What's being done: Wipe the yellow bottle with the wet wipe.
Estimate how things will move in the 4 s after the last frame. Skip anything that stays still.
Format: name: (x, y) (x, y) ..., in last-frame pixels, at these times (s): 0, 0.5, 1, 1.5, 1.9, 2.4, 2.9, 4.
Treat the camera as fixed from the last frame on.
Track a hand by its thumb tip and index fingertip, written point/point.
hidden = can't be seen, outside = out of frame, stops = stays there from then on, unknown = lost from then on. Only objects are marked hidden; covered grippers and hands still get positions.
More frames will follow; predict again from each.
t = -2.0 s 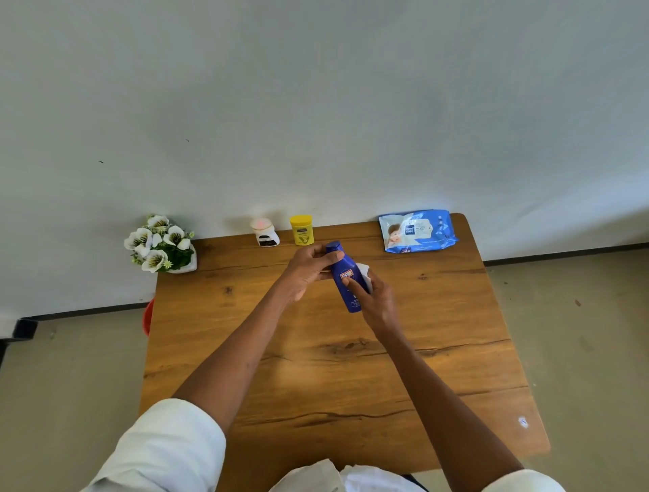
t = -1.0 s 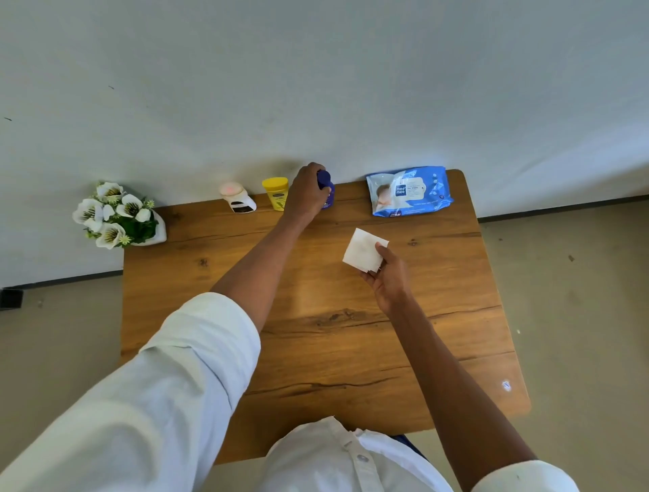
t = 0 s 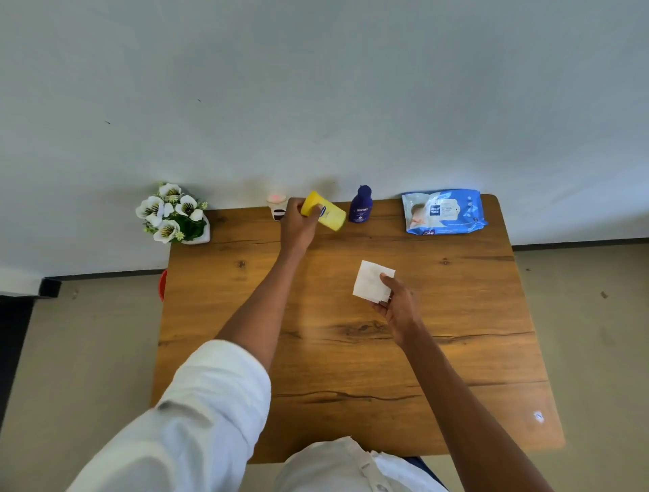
yellow lotion bottle: (324, 211) (307, 285) (268, 301) (287, 307) (277, 304) (282, 316) (299, 315) (276, 311)
white wet wipe: (373, 282) (338, 262) (283, 307) (281, 304) (283, 296) (303, 320) (284, 295) (282, 304)
left hand: (318, 206)/(309, 205) (288, 263)/(295, 271) (262, 295)/(270, 299) (265, 297)/(273, 298) (266, 296)/(275, 298) (255, 289)/(263, 292) (269, 290)/(277, 293) (274, 296)/(281, 288)
right hand: (381, 279)/(379, 277) (347, 275)/(343, 261) (281, 338)/(279, 305) (276, 335)/(280, 299) (279, 318)/(286, 290) (307, 324)/(290, 330) (272, 332)/(277, 292) (283, 334)/(286, 295)

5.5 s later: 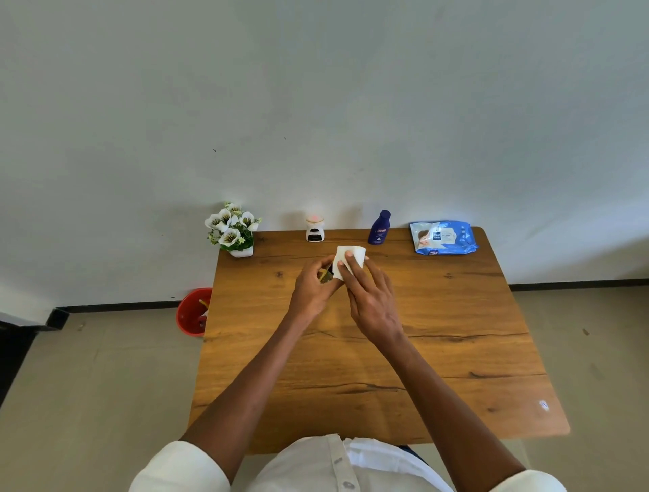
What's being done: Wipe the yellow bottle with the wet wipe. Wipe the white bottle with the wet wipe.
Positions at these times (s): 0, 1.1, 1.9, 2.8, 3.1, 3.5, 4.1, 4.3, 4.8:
yellow lotion bottle: (329, 274) (340, 274) (336, 262) (346, 227) stops
white wet wipe: (348, 261) (354, 267) (368, 282) (376, 274) (377, 274) (375, 276) (381, 277) (380, 276) (374, 275)
left hand: (346, 273)/(334, 254) (347, 281)/(337, 269) (334, 252)/(334, 249) (341, 224)/(342, 216) (340, 226)/(342, 217) (346, 226)/(343, 211) (348, 221)/(348, 209) (344, 222)/(346, 208) (312, 220)/(312, 203)
right hand: (352, 291)/(345, 265) (357, 271)/(352, 259) (381, 277)/(374, 276) (386, 268)/(381, 270) (386, 268)/(382, 270) (385, 269)/(381, 272) (389, 270)/(385, 272) (388, 270)/(384, 271) (383, 268)/(379, 269)

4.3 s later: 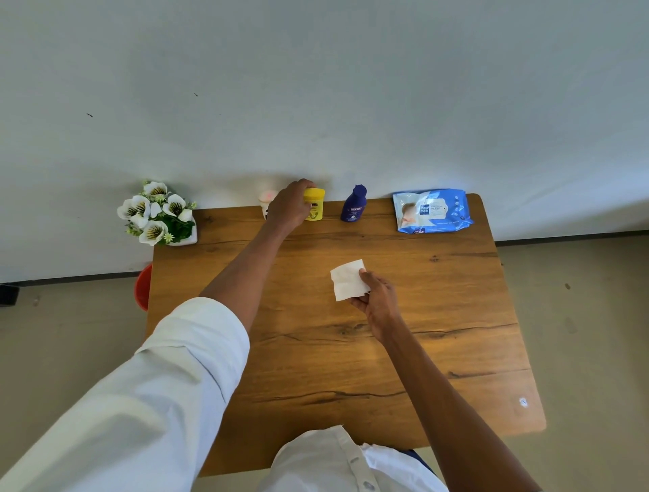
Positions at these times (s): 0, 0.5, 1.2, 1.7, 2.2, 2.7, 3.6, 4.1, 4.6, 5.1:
white bottle with pink cap: (267, 204) (273, 204) (277, 217) (286, 270) (282, 292) (281, 309) (277, 307) (276, 308) (280, 292) (283, 298)
white wet wipe: (350, 280) (343, 279) (349, 285) (313, 268) (277, 290) (284, 307) (281, 296) (275, 301) (275, 305) (297, 307)
left hand: (306, 203)/(310, 183) (261, 207)/(260, 182) (268, 213)/(258, 206) (268, 265)/(277, 259) (259, 298)/(283, 286) (280, 317)/(281, 307) (263, 314)/(269, 309) (258, 318)/(269, 307) (254, 299)/(275, 287) (262, 303)/(268, 300)
right hand: (359, 272)/(355, 273) (353, 270)/(349, 270) (357, 278)/(354, 277) (320, 273)/(308, 275) (276, 320)/(278, 284) (293, 305)/(286, 294) (293, 323)/(288, 290) (290, 321)/(281, 294) (274, 341)/(270, 306) (294, 321)/(282, 302)

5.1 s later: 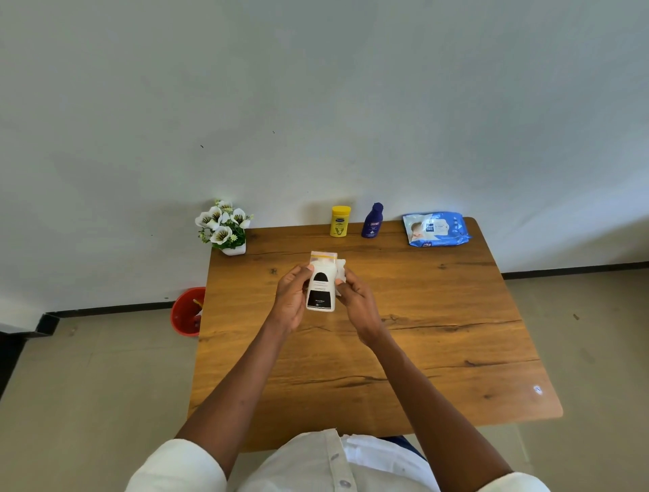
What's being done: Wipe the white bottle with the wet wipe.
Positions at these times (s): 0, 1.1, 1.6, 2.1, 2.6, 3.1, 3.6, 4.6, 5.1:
white bottle with pink cap: (322, 281) (339, 296) (321, 267) (324, 276) (324, 274) (324, 276) (307, 259) (306, 229) (305, 229)
white wet wipe: (341, 271) hidden (350, 295) (327, 273) (338, 281) (334, 301) (351, 284) (364, 279) (362, 271)
left hand: (314, 269)/(318, 268) (333, 276)/(334, 266) (306, 261)/(299, 249) (323, 269)/(315, 259) (312, 263)/(303, 256) (314, 270)/(305, 257) (306, 253)/(300, 240) (300, 222)/(303, 212) (292, 228)/(287, 214)
right hand: (338, 281)/(328, 268) (343, 280)/(321, 289) (349, 287)/(342, 287) (331, 286)/(332, 262) (342, 296)/(340, 270) (345, 295)/(334, 291) (358, 279)/(355, 278) (373, 274)/(368, 273) (370, 264)/(365, 265)

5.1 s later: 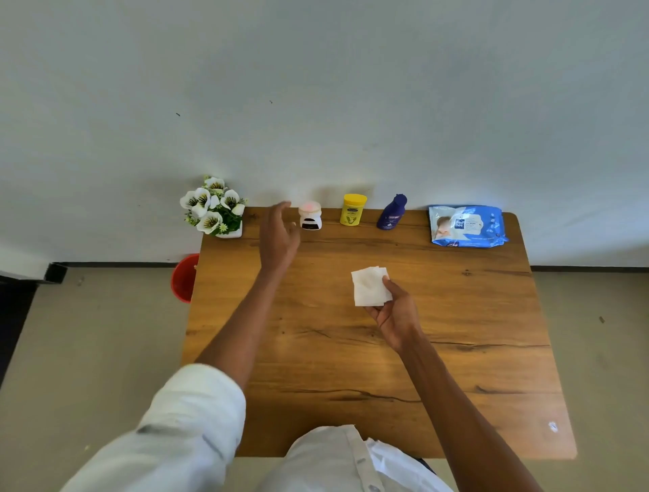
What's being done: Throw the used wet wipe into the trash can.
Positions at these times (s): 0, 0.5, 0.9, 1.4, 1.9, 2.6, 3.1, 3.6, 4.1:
white wet wipe: (371, 286) (320, 319) (295, 348) (278, 407) (225, 482) (96, 377) (77, 309) (86, 291) (112, 254)
left hand: (291, 224)/(287, 205) (295, 313)/(308, 314) (274, 343)/(276, 337) (245, 409)/(265, 407) (213, 476)/(212, 471) (77, 374)/(95, 370) (78, 316)/(84, 310) (63, 287)/(73, 289) (69, 285)/(77, 278)
right hand: (381, 280)/(375, 277) (332, 314)/(323, 310) (308, 347)/(300, 343) (300, 390)/(287, 391) (231, 474)/(232, 462) (116, 372)/(96, 374) (78, 306)/(77, 301) (93, 290)/(94, 284) (111, 260)/(119, 247)

